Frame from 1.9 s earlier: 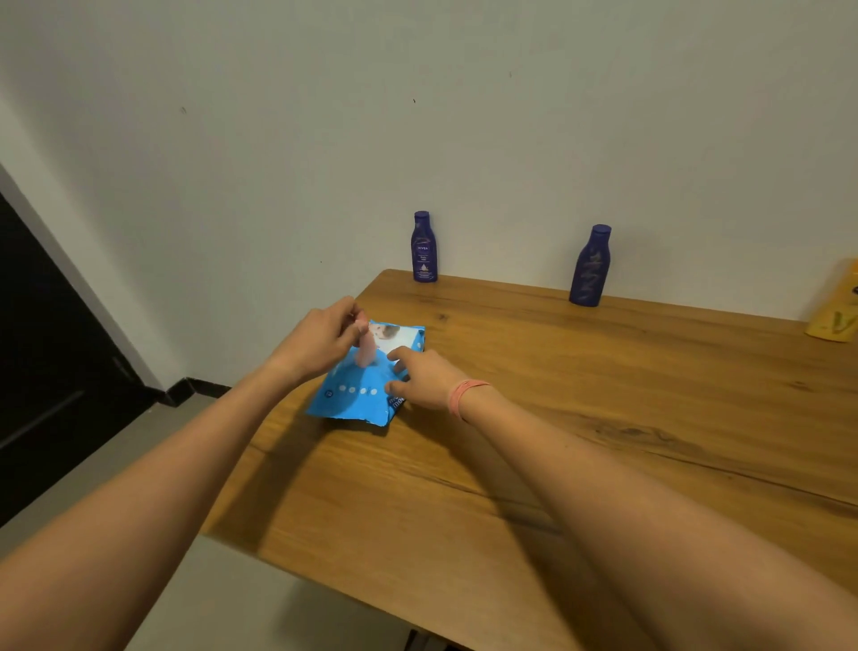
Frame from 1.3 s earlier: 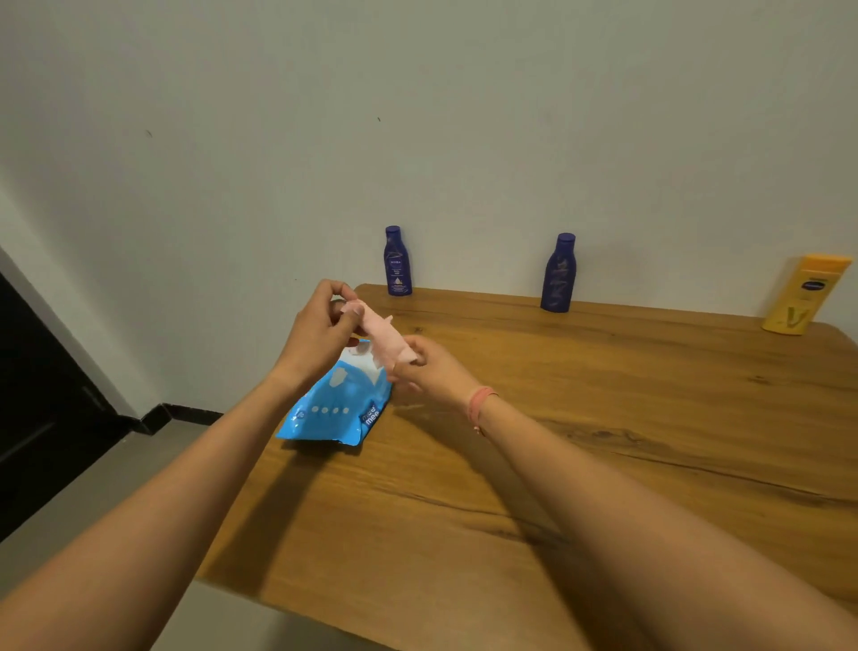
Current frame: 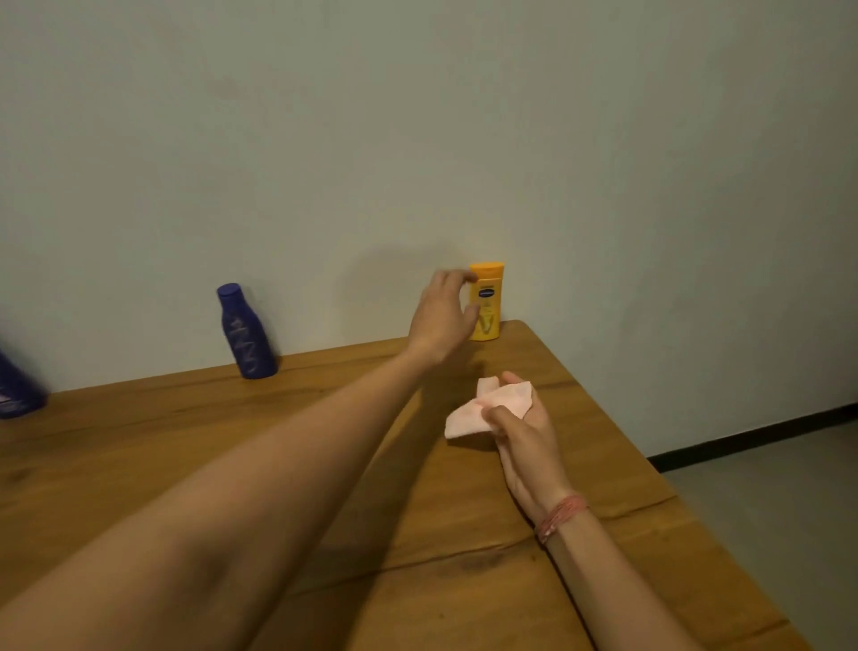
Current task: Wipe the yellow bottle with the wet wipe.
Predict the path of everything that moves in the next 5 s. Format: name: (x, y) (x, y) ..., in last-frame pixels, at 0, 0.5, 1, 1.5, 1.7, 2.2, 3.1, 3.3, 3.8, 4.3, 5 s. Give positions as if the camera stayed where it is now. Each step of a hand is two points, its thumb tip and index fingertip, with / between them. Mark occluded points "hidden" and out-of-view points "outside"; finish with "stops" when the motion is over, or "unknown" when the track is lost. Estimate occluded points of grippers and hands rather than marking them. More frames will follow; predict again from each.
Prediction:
pink wet wipe: (489, 405) (492, 387) (379, 434) (248, 450) (213, 476) (280, 439) (239, 477) (196, 553) (219, 501) (260, 461) (211, 486)
yellow lotion bottle: (487, 301) (479, 298) (302, 482) (288, 498) (273, 499) (291, 496) (270, 489) (229, 475) (225, 456) (269, 480) (281, 498)
left hand: (475, 302)/(472, 277) (483, 279)/(475, 262) (262, 412)/(310, 413) (202, 437)/(283, 436) (196, 433)/(274, 429) (217, 435)/(291, 428) (192, 424)/(271, 429) (158, 426)/(239, 418) (173, 420)/(225, 422) (200, 427)/(247, 419) (212, 428)/(265, 418)
right hand: (484, 405)/(496, 374) (504, 385)/(498, 371) (386, 446)/(388, 407) (258, 460)/(238, 430) (241, 476)/(229, 456) (282, 445)/(269, 425) (238, 486)/(224, 465) (209, 542)/(194, 528) (239, 495)/(214, 483) (266, 474)/(252, 451) (223, 499)/(211, 477)

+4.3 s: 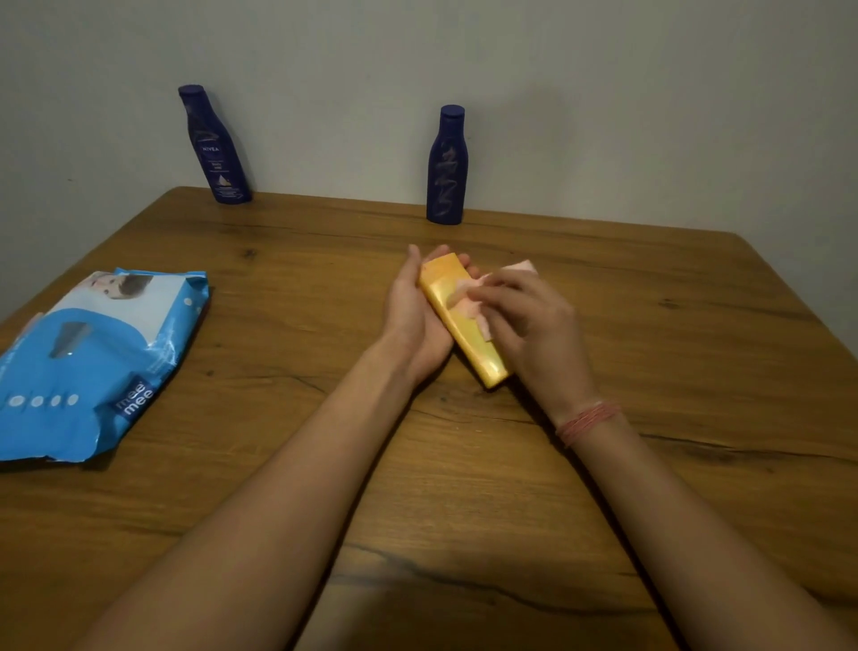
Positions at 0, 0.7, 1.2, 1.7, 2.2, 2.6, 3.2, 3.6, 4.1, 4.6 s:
pink wet wipe: (483, 295) (447, 302) (486, 279) (473, 295) (442, 350) (451, 307) (484, 285) (495, 291) (545, 250) (563, 250)
yellow lotion bottle: (465, 319) (478, 339) (488, 336) (462, 325) (428, 304) (439, 302) (455, 288) (456, 285) (506, 282) (530, 283)
left hand: (428, 247)/(464, 253) (442, 250)/(486, 256) (448, 248)/(490, 258) (417, 243)/(456, 250) (384, 238)/(424, 242) (398, 232)/(420, 232) (430, 241)/(426, 228) (429, 240)/(423, 226) (471, 266)/(468, 240) (485, 270)/(481, 254)
right hand: (491, 308)/(480, 283) (462, 316)/(453, 293) (502, 293)/(497, 271) (486, 311)/(479, 293) (458, 350)/(448, 340) (476, 322)/(463, 298) (495, 308)/(494, 270) (494, 306)/(497, 264) (533, 306)/(531, 243) (543, 296)/(543, 235)

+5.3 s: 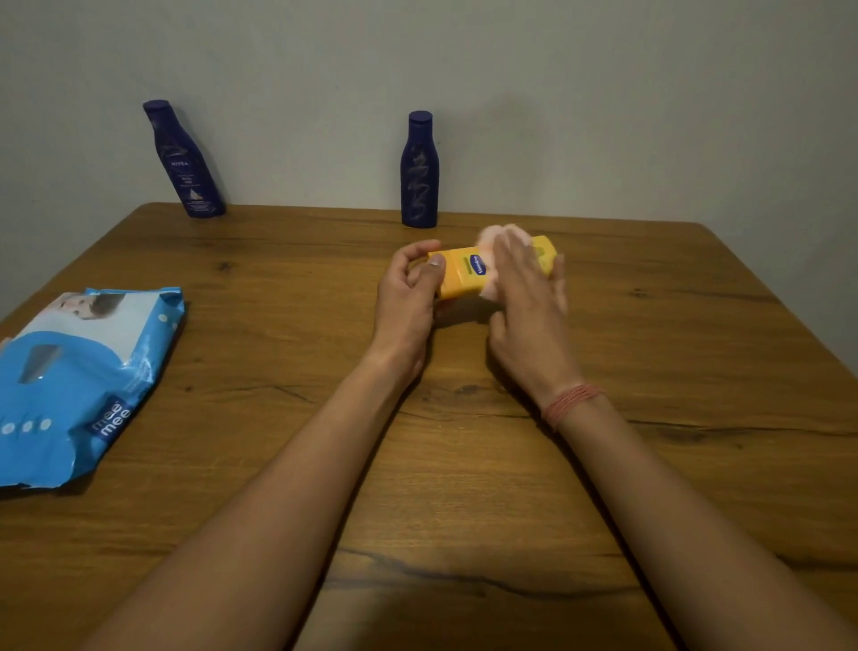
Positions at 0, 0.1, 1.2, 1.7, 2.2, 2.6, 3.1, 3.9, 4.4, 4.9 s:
pink wet wipe: (496, 248) (533, 254) (507, 233) (540, 246) (517, 256) (516, 260) (509, 260) (504, 259) (545, 230) (471, 248)
yellow lotion bottle: (488, 267) (489, 267) (475, 270) (483, 274) (463, 269) (457, 266) (450, 267) (448, 265) (493, 276) (466, 266)
left hand: (439, 259)/(438, 245) (437, 259)/(436, 244) (417, 257)/(433, 241) (437, 275)/(458, 256) (459, 307)/(439, 262) (446, 309)/(433, 267) (440, 308)/(430, 266) (442, 306)/(430, 266) (516, 299)/(486, 263) (432, 243)/(488, 242)
right hand: (502, 305)/(505, 229) (528, 306)/(540, 233) (491, 303)/(486, 239) (519, 271)/(547, 217) (495, 275)/(523, 225) (498, 279)/(520, 228) (503, 269)/(513, 228) (502, 270)/(508, 227) (545, 247)/(544, 213) (481, 277)/(485, 229)

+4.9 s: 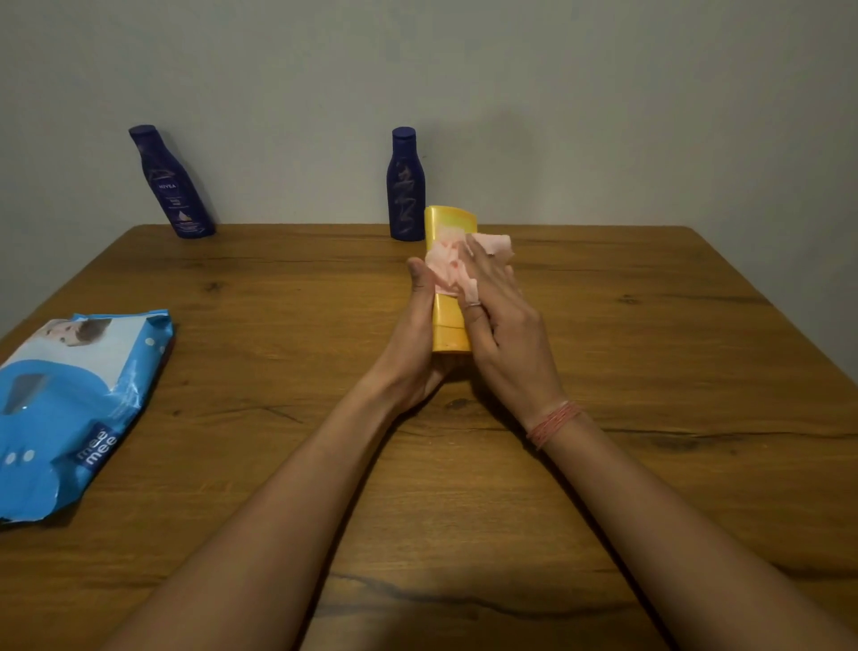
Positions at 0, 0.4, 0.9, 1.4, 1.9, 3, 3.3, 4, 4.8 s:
pink wet wipe: (456, 262) (403, 308) (423, 314) (445, 334) (455, 328) (450, 341) (479, 297) (412, 349) (506, 276)
yellow lotion bottle: (452, 279) (388, 262) (390, 276) (406, 287) (407, 288) (417, 287) (422, 287) (418, 264) (479, 327)
left hand: (416, 258)/(474, 255) (357, 249)/(431, 257) (378, 256)/(435, 269) (387, 267)/(442, 273) (388, 267)/(441, 275) (390, 266)/(437, 269) (386, 261)/(441, 269) (416, 260)/(463, 272) (470, 282)/(502, 291)
right hand: (467, 291)/(469, 243) (428, 337)/(408, 295) (432, 324)/(421, 292) (449, 320)/(441, 290) (456, 318)/(449, 294) (443, 329)/(442, 294) (486, 281)/(478, 258) (423, 317)/(421, 261) (490, 271)/(527, 226)

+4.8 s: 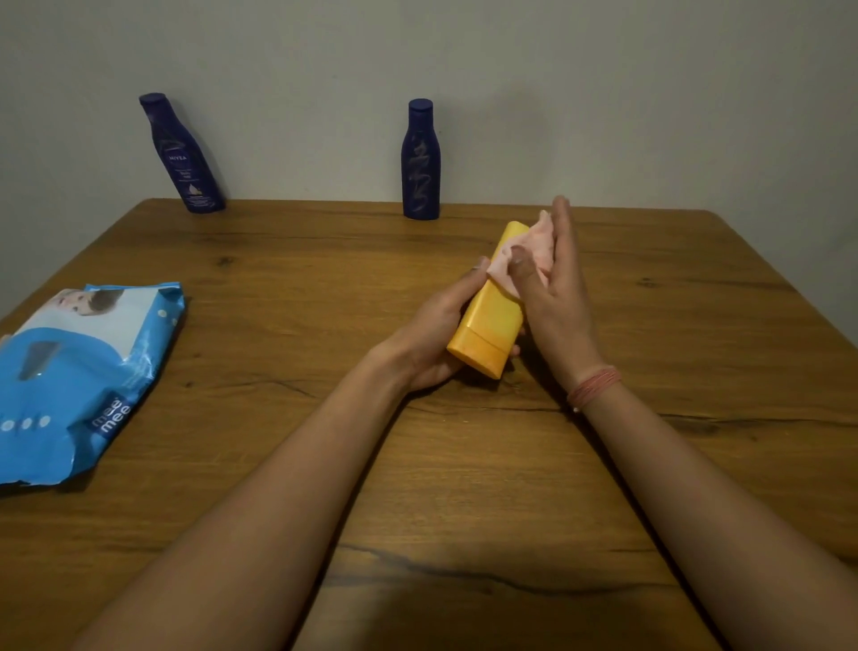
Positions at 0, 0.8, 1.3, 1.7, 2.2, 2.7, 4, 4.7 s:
pink wet wipe: (524, 254) (561, 245) (506, 251) (469, 270) (533, 226) (485, 279) (451, 251) (536, 226)
yellow lotion bottle: (495, 306) (500, 301) (480, 314) (467, 285) (491, 295) (469, 280) (464, 263) (491, 300)
left hand: (488, 259)/(519, 270) (483, 257)/(513, 280) (482, 260)/(516, 276) (452, 250)/(489, 264) (476, 258)/(505, 269) (457, 248)/(493, 265) (457, 250)/(495, 256) (499, 266)/(516, 274)
right hand: (509, 248)/(548, 202) (530, 239)/(569, 211) (508, 259)/(543, 195) (483, 281)/(473, 263) (527, 252)/(532, 223) (504, 262)/(516, 247) (445, 286)/(472, 228) (547, 233)/(536, 217)

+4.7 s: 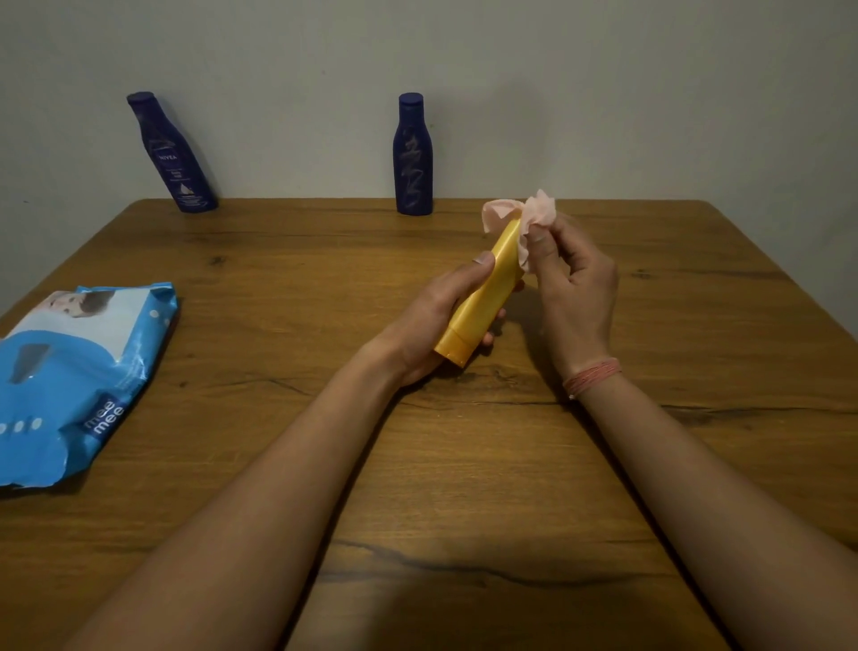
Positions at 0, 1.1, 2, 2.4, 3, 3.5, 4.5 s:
pink wet wipe: (527, 219) (507, 215) (461, 237) (441, 243) (502, 226) (471, 218) (410, 255)
yellow lotion bottle: (484, 294) (473, 280) (455, 273) (422, 245) (473, 259) (458, 288) (394, 264)
left hand: (491, 260)/(509, 268) (476, 261)/(459, 225) (430, 236)/(475, 236) (424, 226)/(425, 232) (460, 252)/(460, 247) (451, 253)/(472, 242) (378, 229)/(433, 235)
right hand: (539, 226)/(527, 210) (496, 253)/(489, 251) (473, 271)/(471, 221) (471, 288)/(455, 229) (517, 274)/(514, 211) (457, 273)/(475, 217) (415, 304)/(409, 261)

